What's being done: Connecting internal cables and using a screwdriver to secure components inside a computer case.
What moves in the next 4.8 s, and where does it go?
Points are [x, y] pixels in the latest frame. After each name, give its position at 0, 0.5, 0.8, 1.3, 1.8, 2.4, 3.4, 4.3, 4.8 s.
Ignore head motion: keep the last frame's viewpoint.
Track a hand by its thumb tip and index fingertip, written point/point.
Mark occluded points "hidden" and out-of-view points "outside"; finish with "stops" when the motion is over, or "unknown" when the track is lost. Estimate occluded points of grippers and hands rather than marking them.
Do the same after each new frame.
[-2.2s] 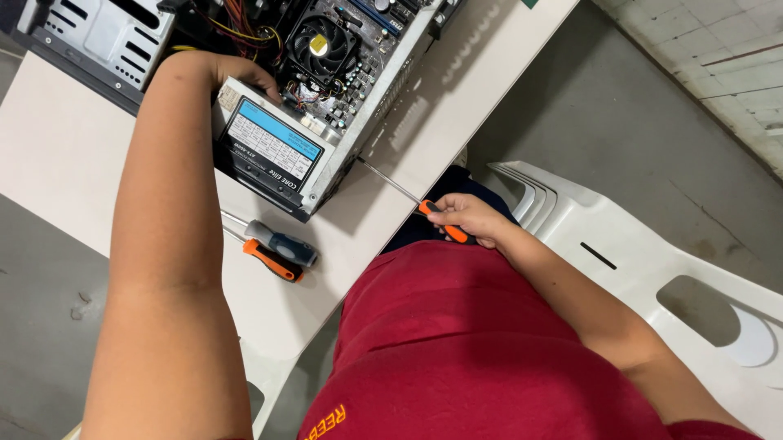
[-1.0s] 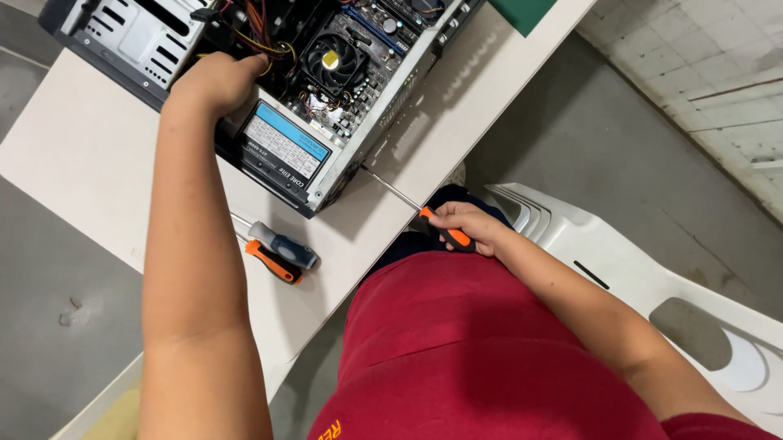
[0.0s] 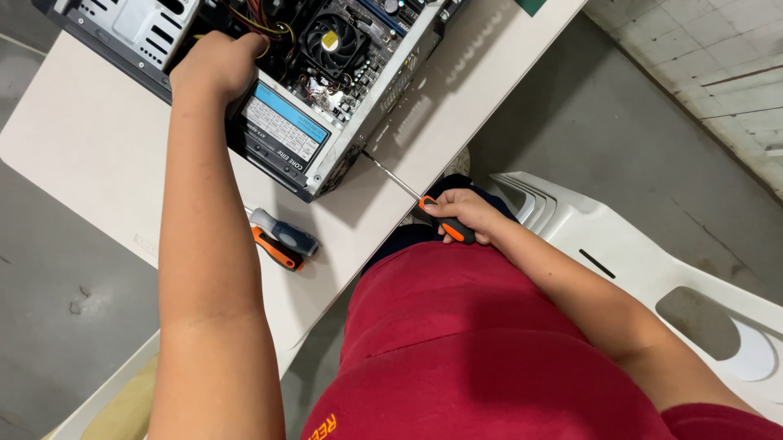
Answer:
orange and black screwdriver: [423, 202] [424, 200] [420, 195] [449, 212] [414, 232] [436, 231] [426, 245] [422, 236] [418, 235]
small silver screw: hidden hidden hidden hidden [302, 222] [307, 236] [330, 233] [324, 227] [320, 222]
left hand: [263, 37]/[239, 73] [262, 41]/[245, 74] [256, 42]/[239, 73] [276, 143]/[271, 107] [296, 222]/[284, 163] [317, 250]/[293, 185] [324, 234]/[306, 182] [311, 229]/[291, 180] [313, 226]/[332, 196]
right hand: [427, 204]/[439, 211] [432, 194]/[430, 215] [423, 195]/[430, 213] [459, 225]/[464, 234] [431, 244]/[438, 245] [448, 244]/[457, 244] [440, 256]/[455, 255] [437, 247]/[448, 247] [431, 247]/[441, 247]

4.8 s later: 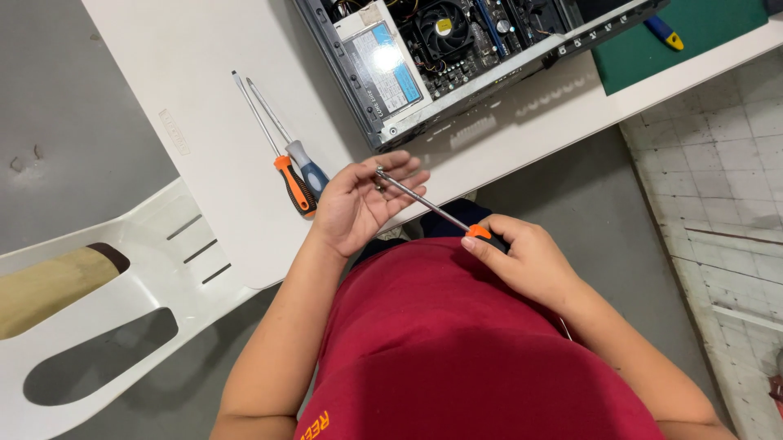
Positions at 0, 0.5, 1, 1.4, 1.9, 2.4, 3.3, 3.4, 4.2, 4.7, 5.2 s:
orange and black screwdriver: [459, 224] [460, 221] [462, 220] [463, 222] [465, 223] [467, 224] [456, 211] [449, 212] [429, 205] [421, 219] [419, 221]
small silver screw: [379, 171] [382, 169] [384, 168] [388, 168] [393, 169] [395, 168] [403, 165] [397, 166] [385, 155] stops
left hand: [372, 171]/[403, 153] [370, 169]/[397, 149] [375, 169]/[390, 145] [381, 165]/[392, 143] [387, 165]/[395, 143] [388, 168]/[393, 144] [350, 55]/[363, 73] [383, 31]/[383, 43] [413, 38]/[399, 52] [413, 41]/[397, 58] [413, 45]/[397, 61]
right hand: [469, 238]/[473, 244] [470, 236]/[474, 241] [470, 234]/[476, 240] [472, 235]/[477, 241] [473, 235]/[477, 241] [474, 236]/[477, 242] [460, 228]/[469, 232] [452, 228]/[462, 234] [431, 228]/[448, 224] [428, 222]/[421, 235] [417, 233]/[420, 235]

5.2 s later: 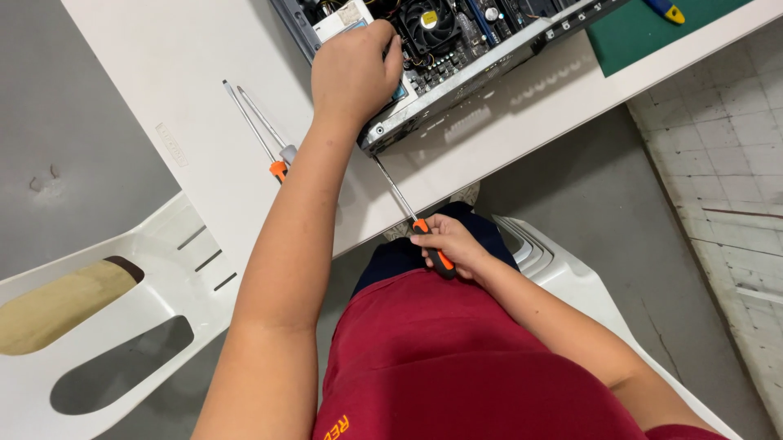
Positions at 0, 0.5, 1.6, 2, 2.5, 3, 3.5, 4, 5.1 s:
right hand: [414, 232]/[418, 234] [422, 226]/[415, 234] [423, 223]/[418, 232] [421, 232]/[421, 232] [426, 225]/[414, 234] [425, 225]/[427, 235] [432, 222]/[428, 235] [425, 223]/[415, 234] [424, 221]/[423, 228]

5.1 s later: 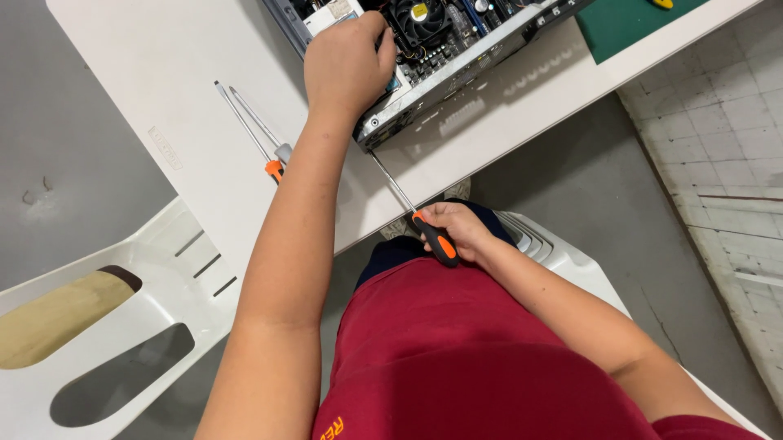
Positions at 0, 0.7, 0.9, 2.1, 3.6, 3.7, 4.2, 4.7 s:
orange and black screwdriver: [415, 213] [415, 207] [414, 209] [421, 208] [543, 169] [552, 159] [527, 137] [539, 143]
small silver screw: hidden hidden hidden hidden hidden hidden [419, 115] [430, 126]
left hand: [384, 35]/[371, 53] [383, 36]/[371, 52] [384, 36]/[371, 52] [385, 35]/[370, 53] [345, 24]/[371, 12] [345, 37]/[375, 21] [380, 90]/[414, 62] [394, 103]/[422, 73]
right hand: [421, 213]/[421, 220] [419, 210]/[416, 209] [418, 210]/[412, 213] [422, 207]/[409, 211] [564, 201]/[525, 175] [580, 193]/[534, 167] [564, 160]/[530, 141] [574, 163]/[540, 142]

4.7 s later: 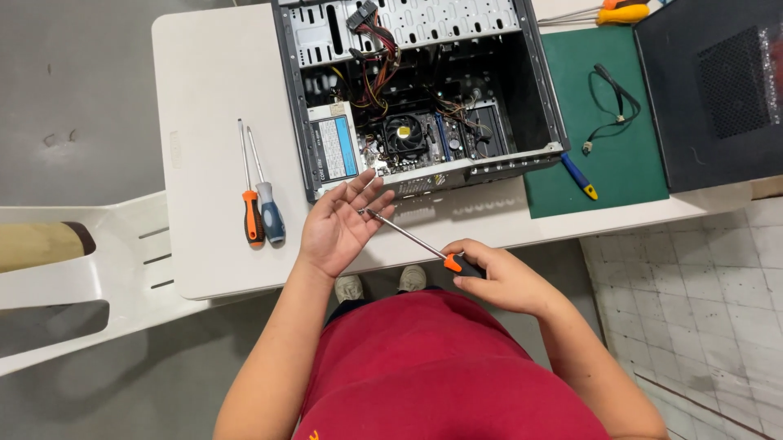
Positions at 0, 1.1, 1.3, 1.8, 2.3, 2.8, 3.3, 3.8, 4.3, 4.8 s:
orange and black screwdriver: [440, 255] [440, 262] [442, 257] [441, 255] [439, 259] [424, 259] [413, 262] [409, 260] [404, 266] [393, 275]
small silver screw: [363, 211] [365, 217] [372, 208] [372, 204] stops
left hand: [341, 185]/[371, 174] [361, 207]/[379, 188] [362, 205]/[386, 194] [366, 203]/[384, 195] [351, 204]/[374, 209] [333, 109]/[330, 107] [343, 107]/[332, 123] [343, 108]/[333, 122] [344, 111]/[332, 112] [346, 112]/[331, 105]
right hand: [460, 280]/[443, 256] [458, 284]/[440, 259] [457, 281]/[441, 256] [458, 279]/[443, 255] [449, 280]/[444, 267] [429, 284]/[429, 275] [414, 285]/[416, 276] [408, 282]/[411, 272] [400, 289]/[410, 281] [392, 291]/[389, 292]

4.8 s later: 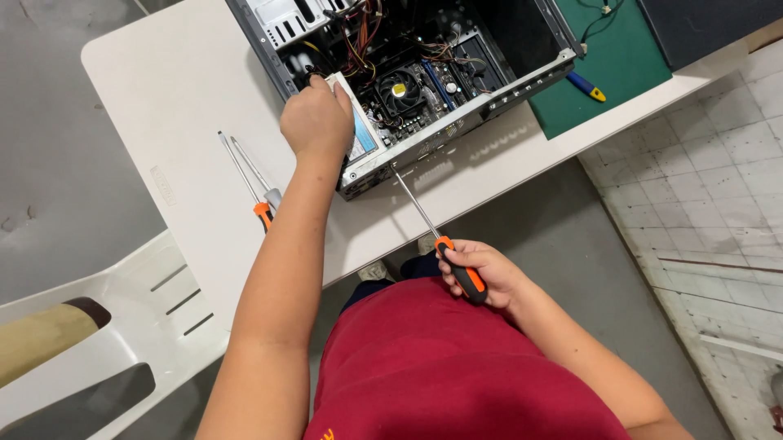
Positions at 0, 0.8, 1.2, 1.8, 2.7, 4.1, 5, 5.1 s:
left hand: [335, 86]/[315, 83] [340, 89]/[318, 83] [339, 88]/[322, 93] [339, 88]/[319, 88] [343, 86]/[324, 98] stops

